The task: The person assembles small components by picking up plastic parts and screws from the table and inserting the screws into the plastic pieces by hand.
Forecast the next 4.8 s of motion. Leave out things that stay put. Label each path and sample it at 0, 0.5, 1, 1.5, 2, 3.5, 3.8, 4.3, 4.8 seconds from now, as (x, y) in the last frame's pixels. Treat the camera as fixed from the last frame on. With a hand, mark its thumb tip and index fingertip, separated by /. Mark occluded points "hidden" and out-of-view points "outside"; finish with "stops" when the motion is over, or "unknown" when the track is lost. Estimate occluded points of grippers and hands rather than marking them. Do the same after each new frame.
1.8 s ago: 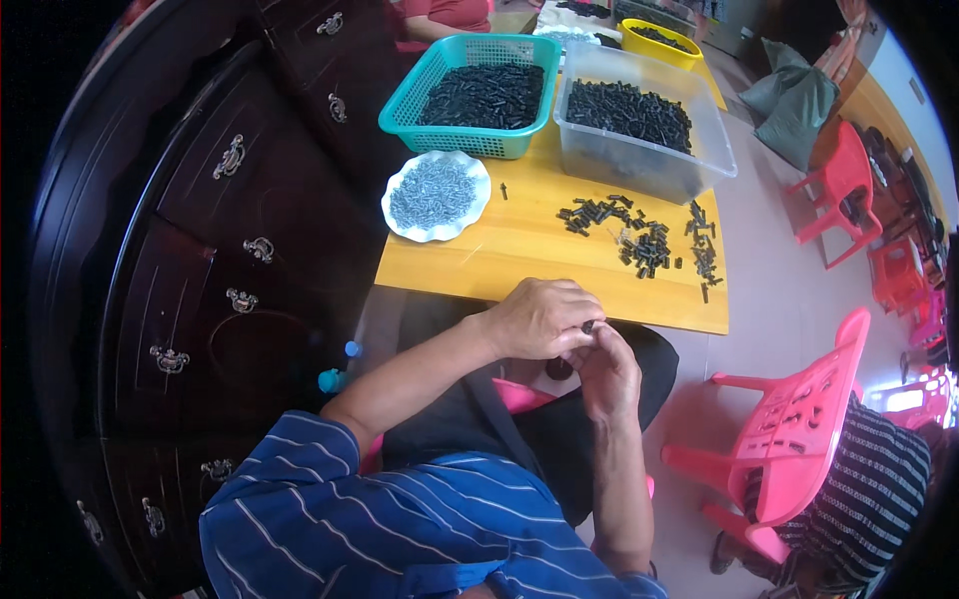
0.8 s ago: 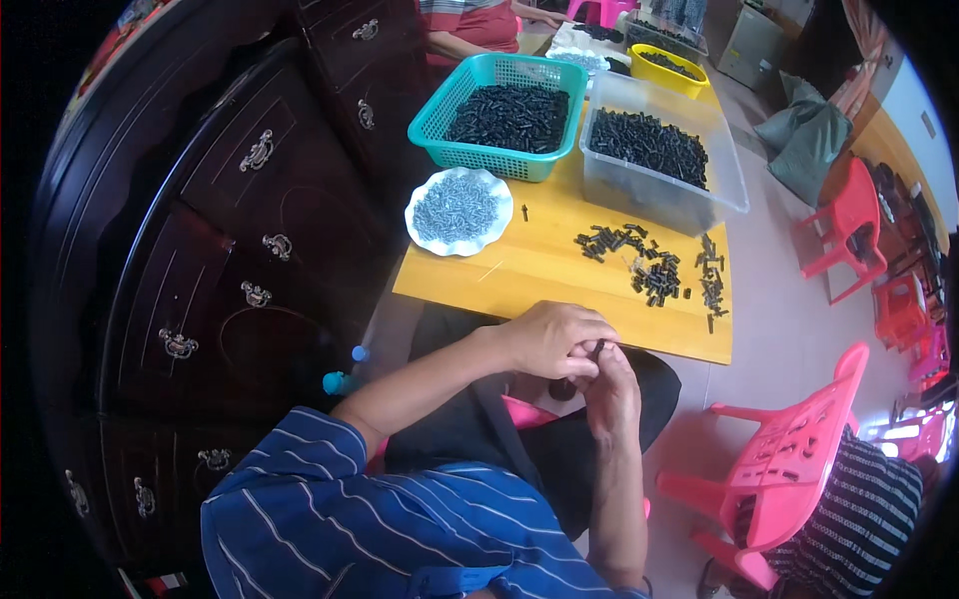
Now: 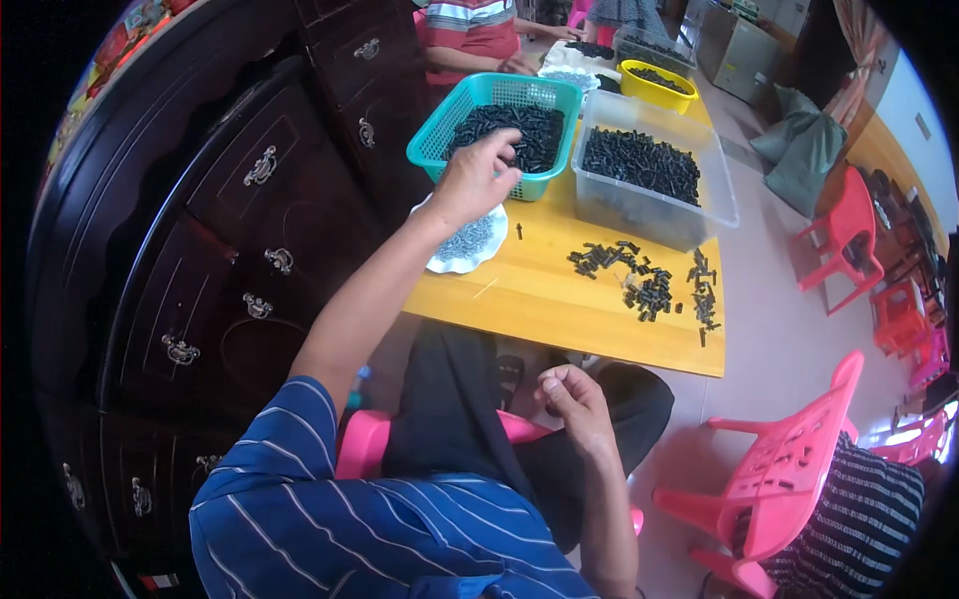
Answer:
left hand: (518, 172)/(523, 148) (573, 276)/(577, 267) (603, 275)/(605, 269) (609, 259)/(611, 256) (617, 254)/(612, 251) (612, 305)/(617, 298) (617, 272)/(617, 267) (615, 285)/(611, 283) (589, 345)/(587, 344)
right hand: (548, 377)/(543, 380) (552, 375)/(545, 377) (554, 375)/(547, 377) (553, 373)/(547, 374) (555, 373)/(548, 373) (622, 358)/(618, 355) (619, 357)/(613, 349) (619, 357)/(615, 350) (605, 356)/(602, 350)

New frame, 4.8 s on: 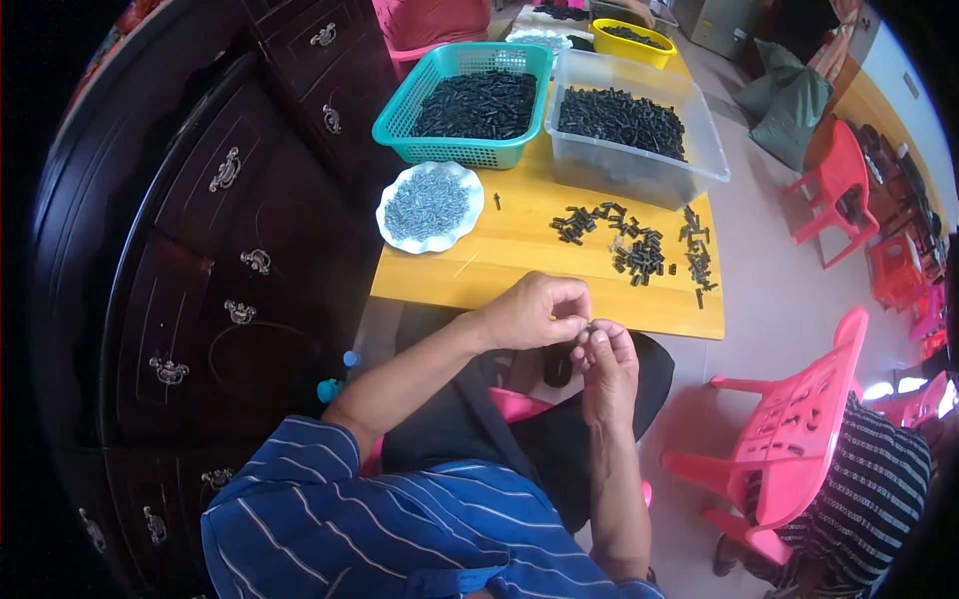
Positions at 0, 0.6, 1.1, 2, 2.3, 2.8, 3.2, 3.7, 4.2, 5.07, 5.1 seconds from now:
small black plastic part: (590, 328) (585, 331) (583, 334) (576, 328) (576, 330) (572, 333) (568, 338) (563, 340) (573, 335) stops
left hand: (579, 318)/(578, 317) (577, 326)/(577, 317) (572, 248)/(579, 238) (563, 315)/(566, 308) (562, 319)/(566, 316) (560, 320)/(569, 302) (564, 326)/(573, 308) (562, 324)/(582, 293) (569, 343)/(582, 316) (572, 346)/(572, 328) (572, 346)/(573, 328)
right hand: (598, 327)/(594, 322) (592, 330)/(589, 325) (595, 333)/(589, 326) (587, 333)/(585, 326) (584, 334)/(582, 329) (581, 335)/(578, 332) (576, 338)/(573, 336) (569, 341)/(564, 332) (581, 338)/(573, 331) (593, 334)/(575, 329) (592, 334)/(575, 329)

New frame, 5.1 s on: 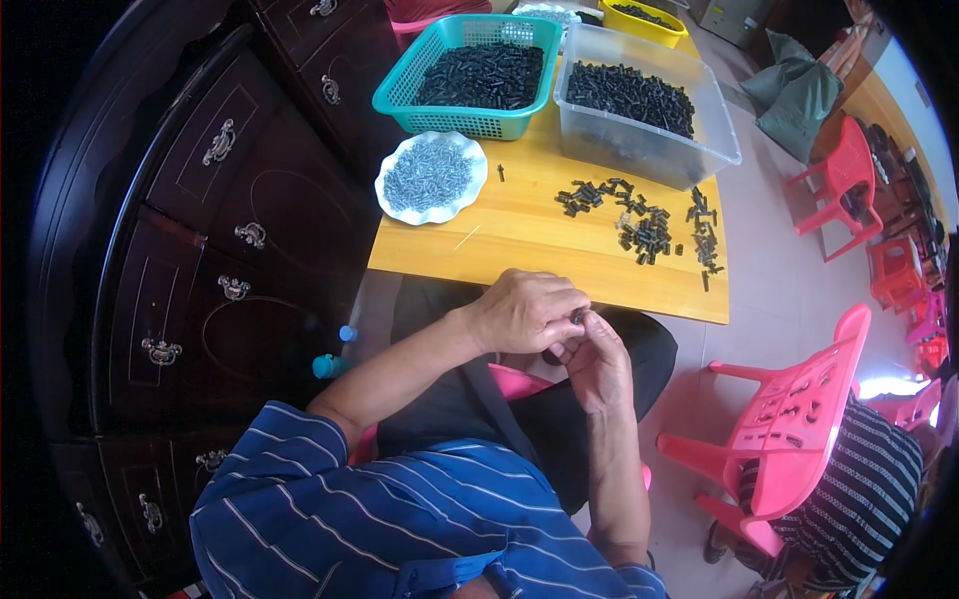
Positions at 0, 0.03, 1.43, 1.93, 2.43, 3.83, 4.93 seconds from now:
left hand: (576, 323)/(577, 304) (576, 323)/(577, 305) (503, 127)/(505, 107) (564, 217)/(566, 209) (582, 258)/(579, 252) (615, 227)/(616, 223) (598, 227)/(589, 229)
right hand: (597, 312)/(579, 306) (597, 312)/(579, 306) (557, 324)/(552, 343) (564, 321)/(557, 338) (584, 310)/(577, 319) (628, 303)/(607, 305) (609, 302)/(591, 310)

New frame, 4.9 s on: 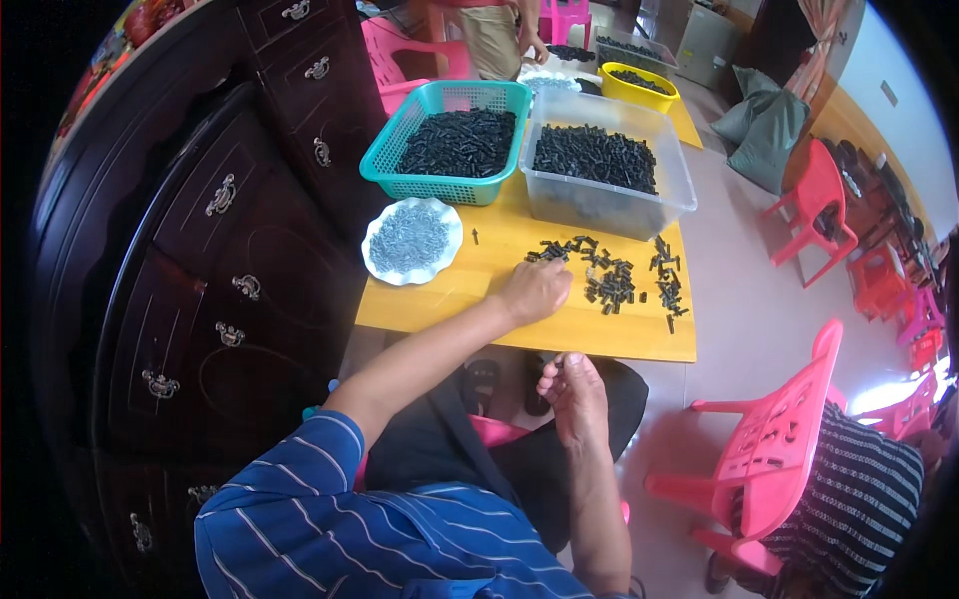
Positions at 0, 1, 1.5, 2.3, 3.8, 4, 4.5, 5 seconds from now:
left hand: (565, 282)/(557, 285) (536, 360)/(535, 357) (555, 335)/(555, 340) (555, 330)/(556, 331) (586, 292)/(587, 289) (593, 299)/(595, 294) (591, 291)/(592, 289) (582, 296)/(580, 291)
right hand: (574, 350)/(558, 358) (546, 361)/(539, 365) (562, 359)/(556, 364) (544, 350)/(531, 363) (556, 356)/(550, 360) (557, 357)/(552, 361) (552, 351)/(544, 355) (551, 349)/(545, 354)

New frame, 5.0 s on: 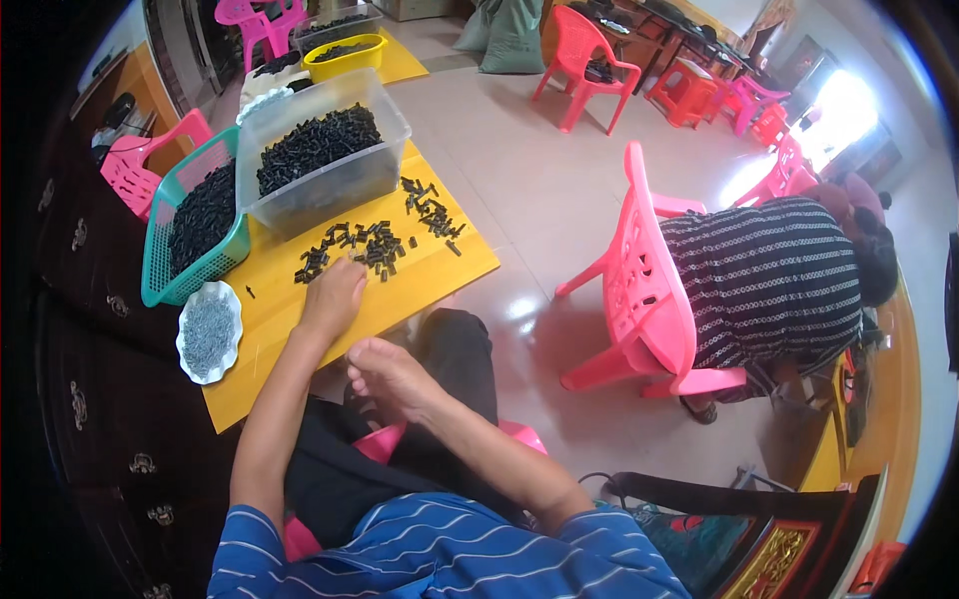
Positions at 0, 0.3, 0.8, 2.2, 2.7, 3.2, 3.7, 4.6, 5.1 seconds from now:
left hand: (362, 278)/(358, 276) (348, 312)/(343, 310) (336, 321)/(334, 319) (370, 345)/(363, 343) (353, 340)/(349, 336) (339, 359)/(332, 350) (340, 361)/(336, 353) (349, 365)/(349, 356) (342, 368)/(349, 358)
right hand: (354, 345)/(353, 353) (354, 345)/(352, 353) (357, 347)/(355, 354) (385, 326)/(382, 324) (364, 344)/(362, 346) (359, 357)/(358, 356) (360, 359)/(358, 360) (355, 367)/(356, 363) (354, 362)/(347, 358)

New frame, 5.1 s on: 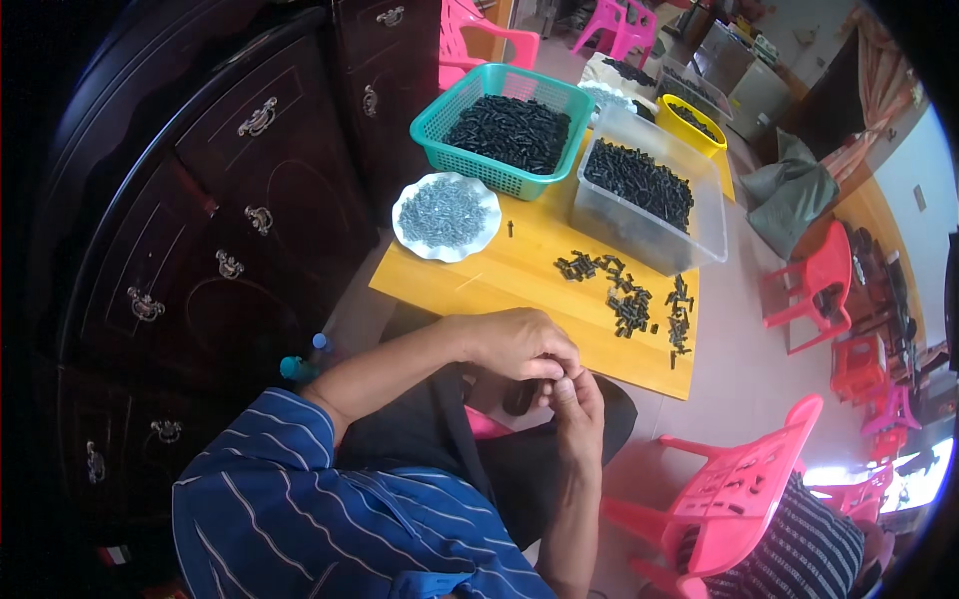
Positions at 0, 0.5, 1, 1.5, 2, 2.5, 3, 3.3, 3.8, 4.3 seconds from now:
left hand: (555, 370)/(566, 369) (571, 374)/(575, 364) (574, 372)/(570, 366) (576, 349)/(579, 345) (575, 345)/(582, 341) (575, 353)/(576, 348) (570, 360)/(573, 356) (565, 361)/(569, 356) (564, 363)/(568, 359) (557, 370)/(565, 359)
right hand: (561, 373)/(552, 361) (581, 367)/(569, 364) (591, 371)/(586, 369) (577, 371)/(576, 365) (576, 371)/(577, 363) (578, 372)/(578, 365) (572, 372)/(572, 365) (567, 374)/(567, 366) (571, 376)/(570, 369) (556, 376)/(556, 372)

